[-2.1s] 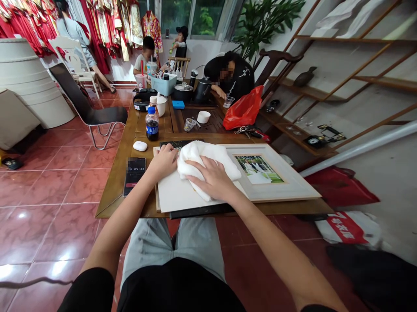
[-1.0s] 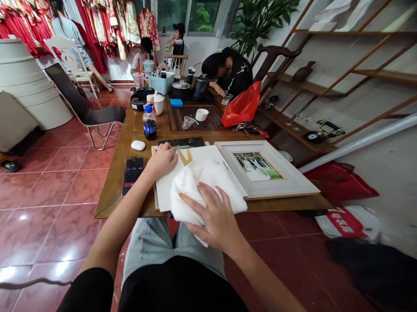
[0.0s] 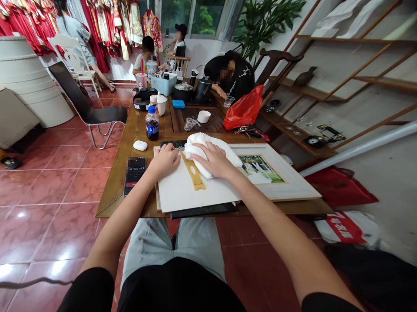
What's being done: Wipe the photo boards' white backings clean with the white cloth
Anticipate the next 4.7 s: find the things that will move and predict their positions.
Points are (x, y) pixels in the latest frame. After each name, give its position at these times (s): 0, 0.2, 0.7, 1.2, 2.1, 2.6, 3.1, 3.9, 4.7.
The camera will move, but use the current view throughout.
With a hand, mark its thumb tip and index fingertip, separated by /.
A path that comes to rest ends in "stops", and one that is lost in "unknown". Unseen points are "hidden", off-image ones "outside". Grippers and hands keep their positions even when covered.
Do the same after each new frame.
white cloth: (210, 153) (202, 152) (212, 175) (196, 185) (234, 189) (217, 156) (209, 152) (215, 185) (232, 187)
right hand: (191, 155)/(191, 146) (184, 156)/(182, 147) (191, 189)/(188, 173) (172, 213)/(169, 188) (210, 202)/(209, 182) (197, 160)/(198, 148) (188, 158)/(188, 146) (191, 209)/(186, 186) (211, 204)/(208, 184)

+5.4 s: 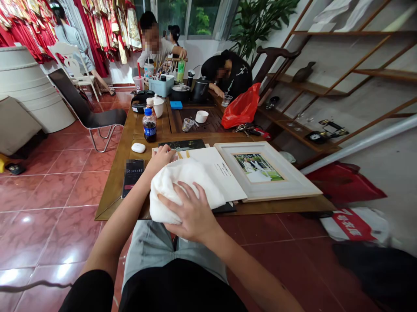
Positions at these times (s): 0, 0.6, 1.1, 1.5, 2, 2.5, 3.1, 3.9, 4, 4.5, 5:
white cloth: (184, 189) (227, 182) (210, 152) (227, 182) (212, 190) (200, 159) (210, 184) (209, 181) (210, 184) (202, 163) (212, 179)
right hand: (162, 223)/(158, 195) (206, 194)/(203, 176) (191, 158)/(192, 146) (207, 194)/(205, 177) (190, 209)/(185, 188) (178, 167)/(178, 153) (188, 197)/(185, 179) (187, 195)/(186, 176) (188, 197)/(187, 178) (180, 171)/(181, 157) (189, 189)/(188, 171)

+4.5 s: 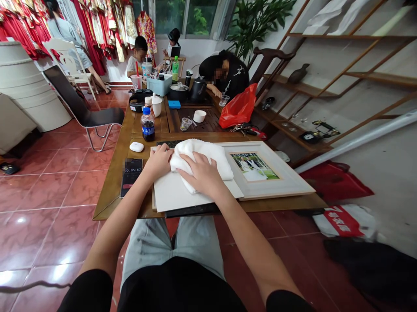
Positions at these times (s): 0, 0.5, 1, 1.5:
white cloth: (200, 162) (210, 178) (208, 171) (209, 166)
right hand: (178, 170)/(179, 156) (187, 188)/(187, 170) (186, 183)/(185, 167) (187, 174)/(187, 159)

